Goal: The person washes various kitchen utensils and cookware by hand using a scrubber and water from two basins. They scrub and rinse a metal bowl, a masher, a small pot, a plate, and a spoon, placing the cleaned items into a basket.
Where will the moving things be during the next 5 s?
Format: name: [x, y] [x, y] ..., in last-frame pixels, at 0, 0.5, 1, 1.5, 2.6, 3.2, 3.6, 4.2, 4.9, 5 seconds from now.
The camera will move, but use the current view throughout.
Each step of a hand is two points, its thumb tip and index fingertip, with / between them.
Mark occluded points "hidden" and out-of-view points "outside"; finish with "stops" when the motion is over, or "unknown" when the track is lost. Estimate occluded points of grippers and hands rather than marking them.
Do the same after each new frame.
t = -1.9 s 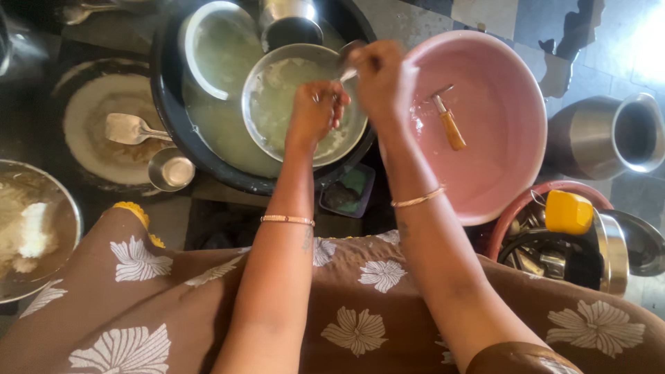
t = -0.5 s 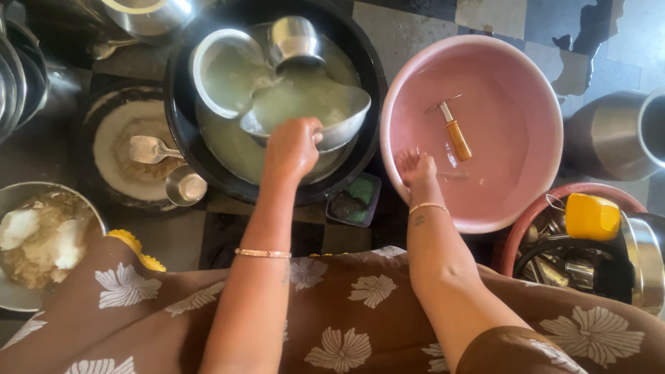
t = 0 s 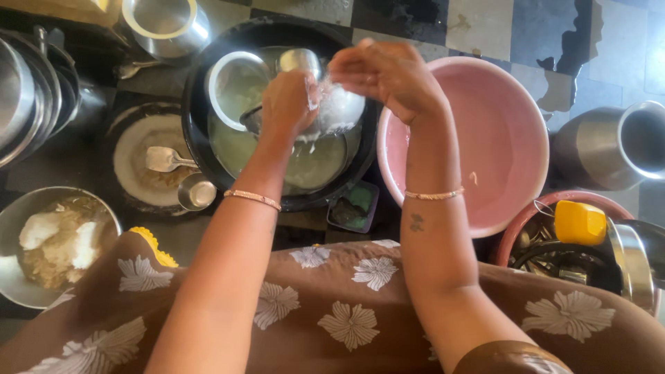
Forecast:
large steel bowl: [312, 109] [287, 107] [298, 108] [281, 85] [261, 62] [313, 113] [316, 106] [296, 100] [290, 83] [294, 80]
left hand: [323, 89]/[312, 90] [236, 87]/[250, 104] [242, 107]/[249, 102] [235, 94]/[260, 103] [209, 113]/[240, 105] [264, 136]/[269, 130] [257, 122]/[262, 114] [240, 124]/[245, 116] [243, 100]/[223, 83] [244, 98]/[224, 80]
right hand: [369, 46]/[351, 62] [428, 163]/[408, 155] [309, 98]/[292, 104] [266, 64]/[248, 49] [339, 83]/[298, 117] [430, 125]/[411, 124] [441, 116]/[432, 123] [266, 188]/[263, 151] [318, 169]/[296, 147] [321, 149]/[321, 131]

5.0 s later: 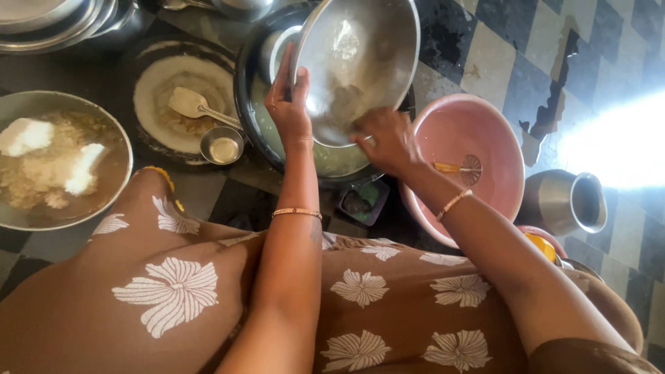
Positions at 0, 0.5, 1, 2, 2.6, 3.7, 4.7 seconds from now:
large steel bowl: [355, 69] [353, 68] [352, 55] [343, 57] [362, 89] [356, 68] [383, 86]
left hand: [303, 69]/[287, 46] [300, 67]/[286, 47] [319, 79]/[285, 72] [304, 79]/[297, 73] [303, 81]/[305, 92] [303, 114]/[297, 64] [321, 116]/[335, 69]
right hand: [353, 139]/[356, 122] [360, 111]/[369, 97] [358, 134]/[345, 116] [310, 138]/[303, 113] [371, 114]/[381, 110] [438, 194]/[426, 193] [438, 180]/[431, 176]

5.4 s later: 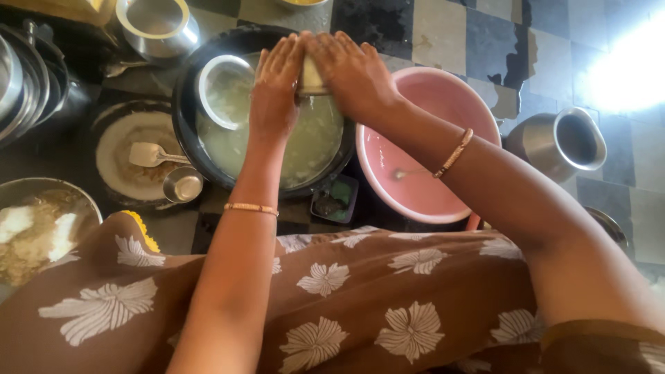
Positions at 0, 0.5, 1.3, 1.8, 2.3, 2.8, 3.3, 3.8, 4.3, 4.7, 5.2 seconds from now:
large steel bowl: [314, 71] [310, 52] [398, 73] [579, 143] [592, 140] [597, 154] stops
small steel spoon: [408, 173] [408, 173] [408, 173] [408, 173] [408, 173] [408, 173] [421, 179] [434, 185] [445, 190] [437, 154] [451, 141]
masher with wooden handle: [421, 131] [421, 131] [421, 131] [421, 131] [421, 131] [421, 131] [408, 145] [396, 183] [381, 168] [397, 163] [411, 155]
left hand: [292, 77]/[300, 42] [239, 52]/[245, 54] [324, 96]/[320, 85] [377, 122]/[376, 106] [343, 157]/[342, 148] [383, 164]/[388, 161] [378, 161]/[385, 150] [368, 193]/[380, 175] [402, 168]/[387, 180] [390, 146]/[380, 161] [410, 154]/[409, 144]
right hand: [331, 88]/[307, 32] [391, 27]/outside [464, 87]/[477, 67] [587, 177]/[585, 170] [583, 158]/[559, 152] [391, 172]/[387, 165] [422, 184]/[421, 179] [418, 180]/[415, 175] [446, 180]/[441, 179] [417, 148]/[410, 151] [419, 157]/[424, 159]

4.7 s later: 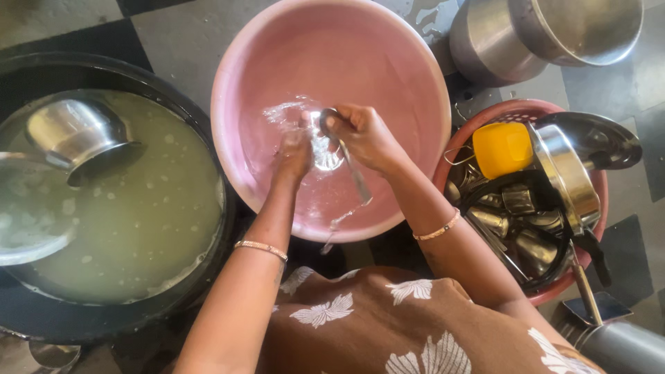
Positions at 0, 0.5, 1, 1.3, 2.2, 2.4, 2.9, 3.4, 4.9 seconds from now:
small steel spoon: [347, 156] [359, 125] [373, 163] [363, 151] [531, 247] [542, 274] [527, 231] hidden hidden
masher with wooden handle: [318, 145] [328, 134] [318, 141] [315, 142] [416, 173] [469, 222] [462, 187] hidden hidden
left hand: [305, 117]/[306, 133] [328, 128]/[322, 113] [304, 135]/[306, 122] [303, 137]/[306, 125] [368, 159]/[365, 135] [381, 159]/[380, 137] [274, 153]/[278, 140] [195, 195]/[198, 185] [212, 241]/[217, 249]
right hand: [332, 120]/[327, 124] [340, 130]/[349, 126] [374, 136]/[368, 140] [361, 117]/[348, 124] [440, 206]/[446, 189] [478, 238]/[487, 229] [502, 221]/[518, 206] [465, 175]/[468, 139] [193, 228]/[187, 198]

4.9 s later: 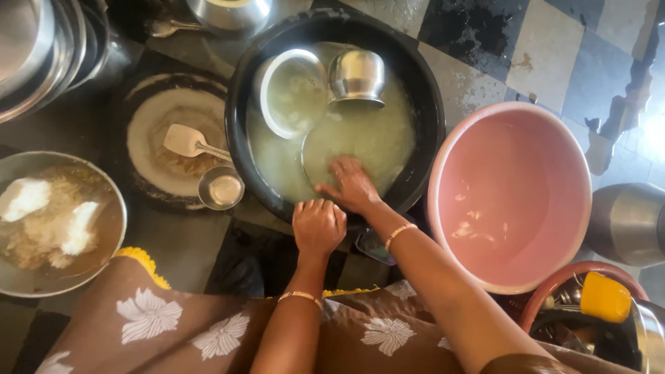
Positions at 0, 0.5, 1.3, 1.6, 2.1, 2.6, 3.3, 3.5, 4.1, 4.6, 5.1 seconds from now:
round steel plate: [348, 151] [340, 153] [317, 131] [331, 146] [349, 125] [360, 93] [360, 124] [357, 127] [365, 127] [373, 133] [382, 118]
left hand: [336, 204]/[331, 212] [299, 158]/[288, 158] [280, 119]/[287, 89] [309, 110]/[311, 99] [355, 96]/[361, 92] [315, 75]/[315, 78] [324, 99]/[320, 106] [326, 100]/[325, 102] [326, 115]/[349, 97] [364, 109]/[380, 100] [350, 84]/[344, 90]
right hand: [318, 184]/[329, 162] [321, 203]/[321, 194] [467, 186]/[459, 181] [465, 151]/[451, 147] [381, 107]/[368, 85] [404, 79]/[402, 76] [476, 129]/[453, 125] [445, 95]/[412, 99] [481, 174]/[468, 171] [386, 135]/[386, 92] [435, 96]/[428, 88]

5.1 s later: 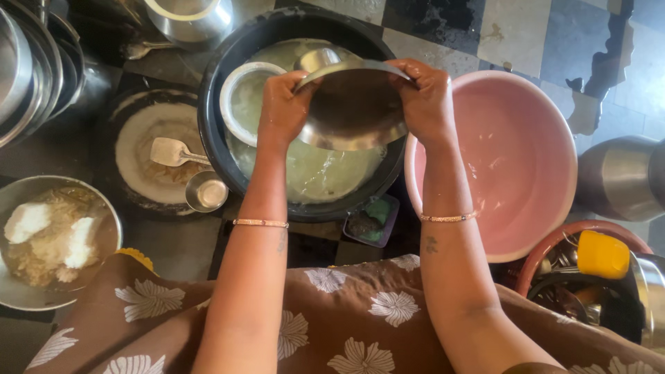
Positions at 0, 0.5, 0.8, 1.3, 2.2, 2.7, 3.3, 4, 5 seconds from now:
round steel plate: [351, 105] [417, 64] [480, 139] [444, 113] [304, 137] [290, 103] [291, 113] [277, 115] [298, 125]
left hand: [316, 76]/[313, 84] [358, 123]/[371, 127] [320, 112]/[325, 113] [317, 94]/[301, 74] [326, 147]/[343, 97] [339, 157]/[358, 116] [347, 152]/[360, 124] [338, 154]/[346, 118] [327, 153]/[353, 119]
right hand: [398, 76]/[390, 69] [466, 76]/[470, 67] [513, 141]/[524, 133] [484, 129]/[490, 116] [359, 88]/[338, 79] [372, 90]/[357, 74] [360, 89]/[345, 71] [348, 84]/[333, 66] [363, 76]/[335, 63]

